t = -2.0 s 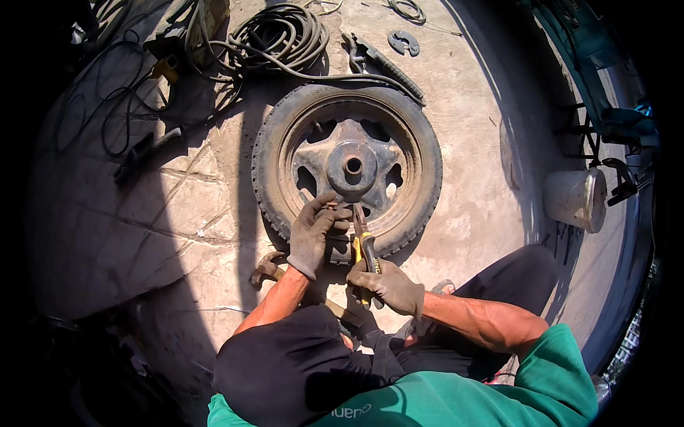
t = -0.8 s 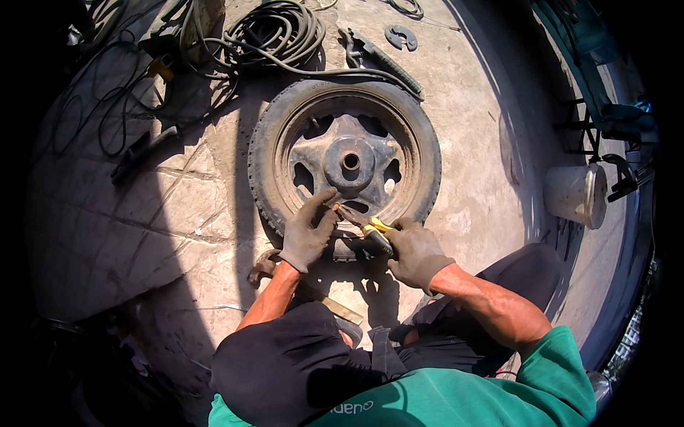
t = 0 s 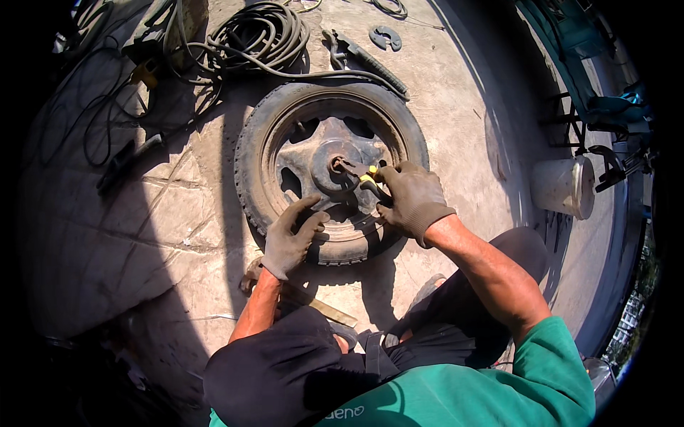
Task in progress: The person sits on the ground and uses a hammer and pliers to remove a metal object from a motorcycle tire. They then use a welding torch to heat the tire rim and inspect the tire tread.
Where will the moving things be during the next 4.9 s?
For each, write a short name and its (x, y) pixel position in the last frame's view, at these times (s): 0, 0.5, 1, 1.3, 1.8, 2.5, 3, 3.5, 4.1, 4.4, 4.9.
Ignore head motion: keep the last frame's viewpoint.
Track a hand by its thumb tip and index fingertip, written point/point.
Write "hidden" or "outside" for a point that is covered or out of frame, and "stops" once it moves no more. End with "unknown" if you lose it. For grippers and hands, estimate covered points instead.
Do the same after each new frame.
yellow-handled pliers: (369, 177) (365, 178) (362, 175) (362, 176) (360, 175) (358, 173) (357, 174) (362, 173) (374, 156) (357, 171) (363, 174)
left hand: (319, 217)/(317, 200) (315, 218)/(314, 200) (317, 220)/(316, 203) (321, 219)/(318, 200) (336, 193)/(330, 165) (315, 190)/(312, 170) (321, 196)/(314, 176) (239, 272)/(236, 259) (357, 354)/(354, 359) (329, 349)/(328, 351) (242, 348)/(243, 350)
right hand: (381, 203)/(384, 177) (378, 202)/(378, 167) (379, 196)/(379, 170) (383, 195)/(380, 170) (380, 188)/(378, 168) (382, 185)/(376, 168) (382, 185)/(376, 169) (389, 187)/(380, 164) (391, 180)/(376, 154) (381, 188)/(374, 160) (386, 198)/(378, 164)

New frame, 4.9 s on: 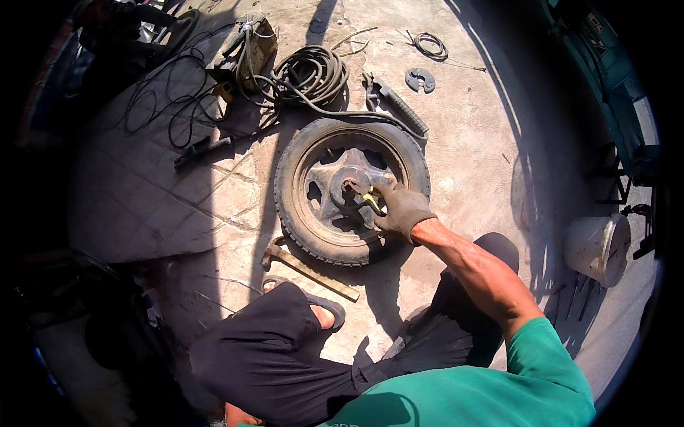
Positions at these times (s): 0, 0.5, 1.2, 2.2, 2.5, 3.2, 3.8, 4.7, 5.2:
yellow-handled pliers: (369, 196) (364, 237) (269, 236) (278, 243) stops
welding clamp with ribbed handle and cable: (395, 102) (395, 102) (395, 102) (405, 102) (401, 101) (384, 64) (263, 111) (237, 158) (213, 151)
thin welding rod: hidden (252, 220) (237, 242) (251, 256) (254, 256) (225, 233) (276, 182) (274, 177) (272, 173)
left hand: (250, 313)/(251, 316) (256, 233)/(254, 236) (237, 238)/(239, 243) (256, 261)/(255, 263) (260, 267)/(264, 265) (229, 233)/(232, 236) (281, 202)/(280, 199) (224, 150)/(243, 133) (183, 142)/(206, 121)
right hand: (379, 218)/(381, 190) (373, 264)/(375, 232) (279, 260)/(278, 240) (427, 125)/(438, 122) (416, 126)/(422, 127) (397, 83)/(398, 89) (272, 178)/(282, 163) (268, 221)/(274, 188) (281, 152)/(267, 148)

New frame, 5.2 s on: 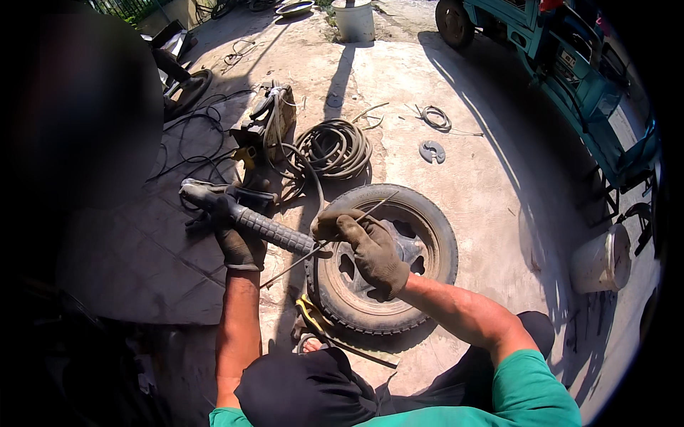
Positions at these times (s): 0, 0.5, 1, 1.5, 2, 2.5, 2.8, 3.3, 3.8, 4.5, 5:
welding clamp with ribbed handle and cable: (244, 217) (226, 264) (280, 268) (289, 267) (291, 266) (311, 280) (306, 279) (283, 263) (243, 265) (299, 272) (336, 274)
thin welding rod: (331, 239) (337, 218) (367, 234) (379, 237) (326, 213) (345, 236) (355, 238) (371, 246) (359, 240) (390, 209) (385, 210)
left hand: (216, 200)/(239, 183) (231, 261)/(248, 229) (283, 283)/(295, 250) (294, 282)/(302, 259) (304, 293)/(296, 253) (321, 300)/(302, 252) (316, 292)/(289, 246) (301, 285)/(268, 240) (247, 272)/(254, 253) (293, 289)/(294, 244) (313, 285)/(307, 274)
right hand: (344, 217)/(324, 214) (343, 219)/(337, 222) (325, 233)/(330, 229) (331, 243)/(335, 239) (323, 228)/(321, 229) (331, 264)/(335, 266) (330, 266)/(332, 271) (353, 260)/(357, 254) (348, 257)/(357, 250) (375, 222)/(381, 227) (366, 221)/(367, 220)

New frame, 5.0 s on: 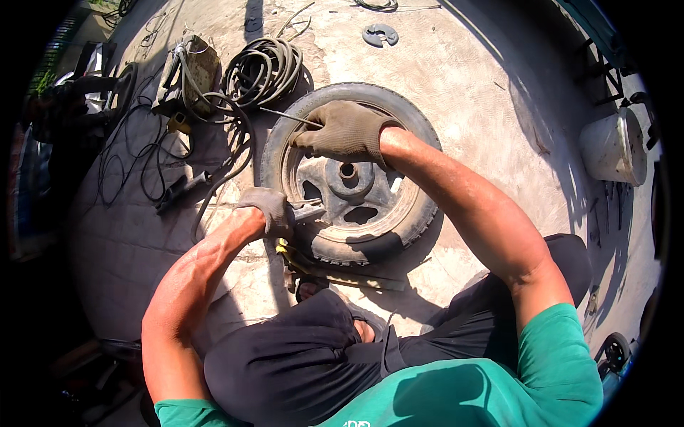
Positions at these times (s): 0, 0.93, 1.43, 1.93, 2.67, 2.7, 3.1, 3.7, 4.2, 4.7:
motorcycle wheel with black tire: (351, 174) (341, 180) (342, 183) (334, 171) (337, 170) (338, 171) (341, 173) (336, 168) (338, 163) (329, 163)
welding clamp with ribbed handle and cable: (291, 215) (282, 216) (279, 224) (259, 216) (262, 214) (262, 216) (237, 198) (241, 211) (241, 208) (234, 201)
thin welding rod: (310, 123) (403, 95) (424, 123) (399, 79) (409, 89) (409, 88) (412, 94) (382, 60) (362, 48) (341, 38)
left hand: (275, 234)/(266, 223) (270, 237)/(265, 203) (270, 248)/(265, 224) (246, 229)/(255, 207) (255, 215)/(255, 206) (256, 212)/(255, 203) (250, 206)/(244, 172) (199, 230)/(203, 207) (229, 197)/(242, 178) (229, 188)/(235, 162)
right hand: (286, 147)/(295, 142) (390, 90)/(395, 94) (397, 96)/(403, 115) (365, 65)/(380, 93) (375, 71)/(373, 77) (377, 72)/(375, 77) (379, 73)/(385, 91) (358, 59)/(375, 80) (343, 51)/(364, 74) (313, 54)/(343, 55)

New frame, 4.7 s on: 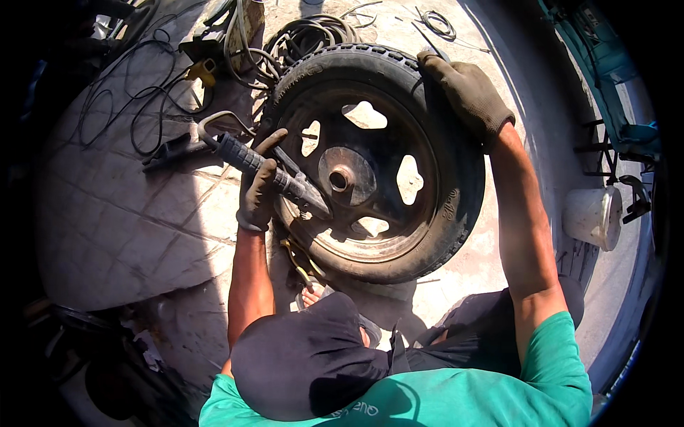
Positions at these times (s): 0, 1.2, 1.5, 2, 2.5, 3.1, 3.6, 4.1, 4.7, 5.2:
motorcycle wheel with black tire: (372, 167) (371, 164) (369, 163) (371, 165) (381, 176) (359, 195) (321, 179) (349, 111) (370, 91) (362, 94)
welding clamp with ribbed handle and cable: (274, 175) (266, 212) (263, 205) (269, 207) (263, 194) (163, 180) (186, 200) (206, 115) (297, 171) (302, 151)
thin welding rod: (446, 61) (445, 60) (442, 58) (456, 67) (483, 127) (469, 242) hidden hidden (495, 133) (479, 166)
left hand: (272, 158)/(281, 132) (255, 218)/(265, 209) (271, 244)/(261, 222) (278, 208)/(288, 162) (259, 217)/(253, 173) (177, 180)/(170, 152) (209, 205)/(200, 169) (243, 49)/(271, 27) (310, 185)/(290, 161) (329, 166)/(304, 141)
right hand: (422, 63)/(431, 74) (429, 60)/(441, 83) (427, 59)/(438, 82) (435, 63)/(442, 88) (471, 123)/(459, 118) (463, 145)/(435, 160) (452, 171)/(411, 174) (470, 179)/(487, 95) (421, 135)/(463, 24) (404, 161)/(453, 33)

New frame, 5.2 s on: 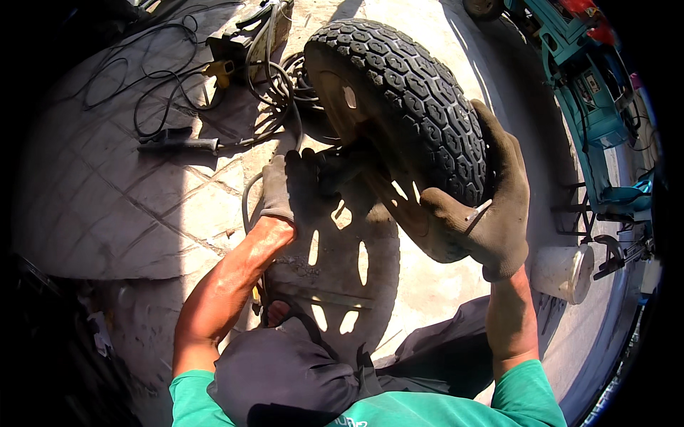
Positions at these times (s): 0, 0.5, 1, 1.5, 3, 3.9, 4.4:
motorcycle wheel with black tire: (399, 139) (398, 139) (324, 161) (302, 205) (459, 176) (479, 179) (487, 180)
welding clamp with ribbed handle and cable: (321, 173) (323, 162) (284, 246) (284, 246) (284, 246) (366, 229) (370, 219)
thin welding rod: (478, 212) (478, 207) (377, 277) (362, 301) hidden (561, 193) (562, 209)
left hand: (333, 192)/(316, 164) (329, 183)/(318, 151) (242, 148)/(265, 128) (201, 160)/(230, 148) (357, 194)/(349, 136) (360, 245)/(378, 232) (367, 217)/(381, 226)
right hand: (422, 200)/(479, 106) (418, 197)/(477, 104) (364, 257)/(391, 157) (328, 303)/(326, 235) (493, 179)/(525, 114) (526, 190)/(535, 124) (526, 212)/(537, 134)

